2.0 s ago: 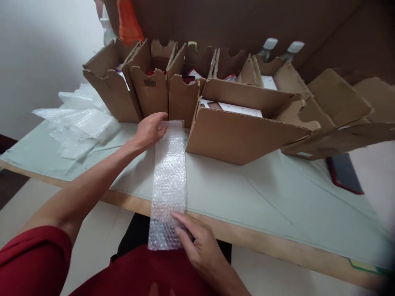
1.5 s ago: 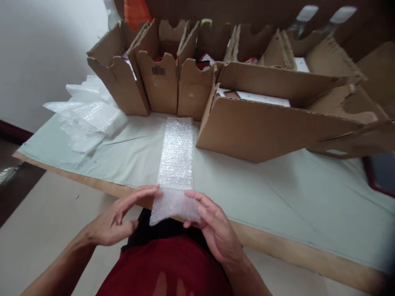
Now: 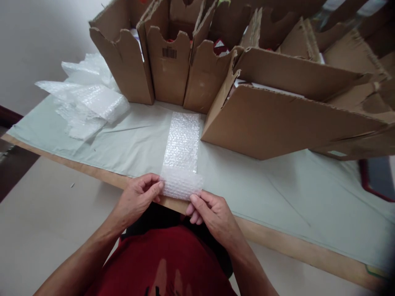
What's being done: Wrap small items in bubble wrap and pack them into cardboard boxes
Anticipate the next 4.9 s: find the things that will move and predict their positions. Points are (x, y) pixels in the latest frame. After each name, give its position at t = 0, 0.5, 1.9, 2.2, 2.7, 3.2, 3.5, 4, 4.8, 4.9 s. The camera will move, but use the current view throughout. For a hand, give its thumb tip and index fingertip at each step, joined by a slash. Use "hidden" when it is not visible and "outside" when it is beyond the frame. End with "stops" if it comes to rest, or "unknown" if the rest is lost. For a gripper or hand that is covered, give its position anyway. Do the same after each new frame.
bubble wrap strip: (182, 160) (182, 161) (179, 155) (179, 155) (180, 159) (180, 160) (179, 162) (182, 166) (182, 170) (186, 172)
left hand: (164, 183)/(164, 187) (161, 187)/(163, 172) (164, 177)/(167, 171) (164, 176)/(167, 169) (166, 182)/(170, 173) (168, 182)/(171, 169) (166, 178)/(170, 171) (168, 180)/(173, 168) (186, 177)/(185, 164) (192, 180)/(192, 166)
right hand: (189, 194)/(188, 212) (198, 197)/(197, 190) (188, 177)/(189, 172) (190, 184)/(189, 178) (189, 182)/(184, 178) (188, 182)/(184, 174) (190, 178)/(187, 173) (191, 179)/(184, 174) (193, 182)/(189, 173) (197, 188)/(192, 179)

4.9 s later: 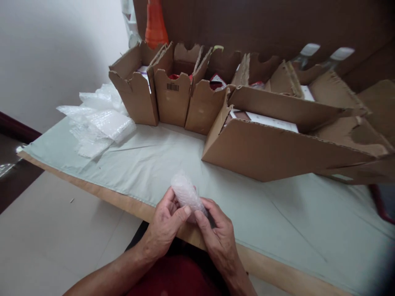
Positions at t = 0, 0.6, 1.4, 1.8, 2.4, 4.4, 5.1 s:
bubble wrap strip: (186, 194) (213, 213) (264, 230) outside (328, 140) (297, 190) outside
open cardboard box with white carton: (278, 141) (278, 141) (278, 141) (278, 141) (278, 141) (235, 180) outside
left hand: (191, 204)/(192, 188) (213, 228)/(219, 209) (211, 195)/(222, 196) (228, 175)/(234, 148) (215, 171)/(223, 159) (193, 194)/(188, 176) (284, 217)/(289, 180)
right hand: (197, 213)/(192, 202) (250, 234)/(230, 194) (269, 236)/(264, 219) outside (351, 127)/(355, 127) unknown

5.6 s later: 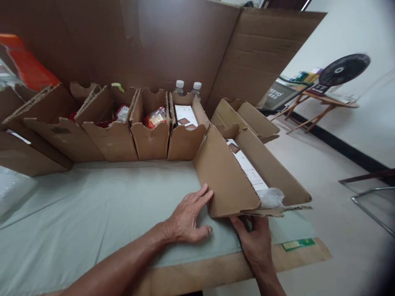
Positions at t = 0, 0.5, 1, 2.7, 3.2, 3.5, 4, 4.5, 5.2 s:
bubble wrap strip: (271, 198) (254, 177) (233, 138) hidden hidden hidden hidden hidden hidden
open cardboard box with white carton: (244, 177) (237, 162) (212, 130) stops
open cardboard box with white carton: (187, 127) (187, 127) (187, 127) (244, 222) (150, 168) (144, 157) (155, 154) (152, 152) (152, 152)
left hand: (208, 232)/(212, 191) (207, 231)/(212, 190) (206, 227)/(212, 197) (171, 209)/(161, 175) (115, 191)/(112, 175) (114, 184)/(114, 174) (95, 193)/(92, 177) outside outside
right hand: (231, 211)/(240, 205) (225, 194)/(236, 191) (217, 167)/(220, 161) unknown

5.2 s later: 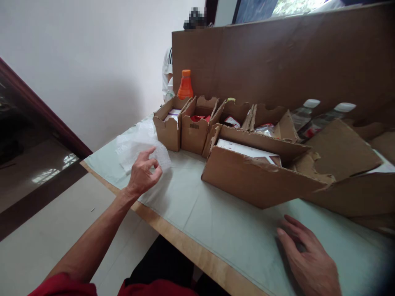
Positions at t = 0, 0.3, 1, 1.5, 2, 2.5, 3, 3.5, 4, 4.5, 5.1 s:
bubble wrap strip: (154, 163) (175, 166) (184, 186) (192, 188) (189, 200) (237, 221) (276, 239) (277, 249) (260, 248) (239, 236) (237, 235)
crumpled bubble wrap sheet: hidden (140, 150) (140, 150) (149, 169) (154, 167) (136, 150) (141, 159) stops
left hand: (158, 166)/(157, 170) (180, 199)/(181, 202) (207, 236)/(214, 209) (150, 197)/(155, 189) (163, 179)/(166, 168) (133, 137)/(131, 141) (139, 159)/(133, 146) (215, 192)/(205, 173) (198, 203)/(191, 205) (217, 175)/(213, 167) (215, 230)/(225, 216)
right hand: (278, 229)/(277, 223) (269, 234)/(265, 227) (166, 196)/(174, 176) (162, 184)/(171, 175) (197, 195)/(193, 187) unknown

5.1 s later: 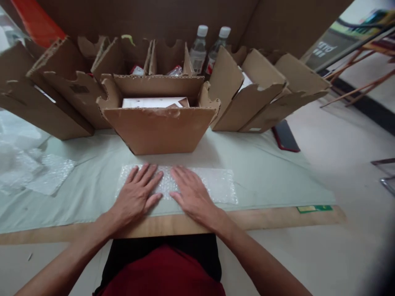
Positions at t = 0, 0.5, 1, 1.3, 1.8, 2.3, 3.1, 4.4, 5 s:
bubble wrap strip: (178, 184) (169, 185) (182, 200) (125, 208) (112, 193) (111, 177) (109, 175) (111, 181) (110, 189)
left hand: (159, 192)/(164, 175) (125, 178)/(122, 166) (116, 182)/(115, 178) (96, 146)/(97, 136) (72, 228)/(92, 210) (97, 212)/(94, 195) (102, 219)/(106, 209) (103, 211)/(103, 197) (103, 208)/(102, 196)
right hand: (177, 189)/(174, 171) (223, 180)/(219, 168) (230, 198)/(229, 194) (157, 238)/(142, 225) (137, 231)/(124, 221) (132, 206)/(134, 195) (125, 206)/(115, 205) (126, 202)/(119, 197) (123, 200)/(116, 194)

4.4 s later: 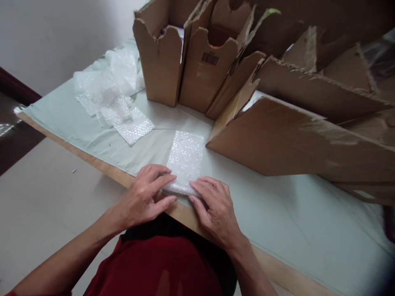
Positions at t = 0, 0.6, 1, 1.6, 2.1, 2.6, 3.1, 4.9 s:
open cardboard box with white carton: (299, 127) (299, 127) (299, 127) (299, 127) (299, 127) (299, 127) (299, 127) outside
bubble wrap strip: (184, 164) (181, 171) (179, 171) (189, 198) (199, 213) (262, 225) outside hidden
left hand: (171, 190)/(177, 178) (173, 187)/(177, 176) (170, 171)/(171, 160) (186, 201)/(178, 167) (203, 207)/(193, 183) (238, 209)/(231, 185) (228, 167)/(228, 164) (298, 212)/(298, 152)
right hand: (193, 194)/(187, 184) (191, 190)/(186, 181) (187, 186)/(183, 175) (203, 204)/(201, 201) (210, 222)/(212, 203) (285, 240)/(278, 224) outside outside

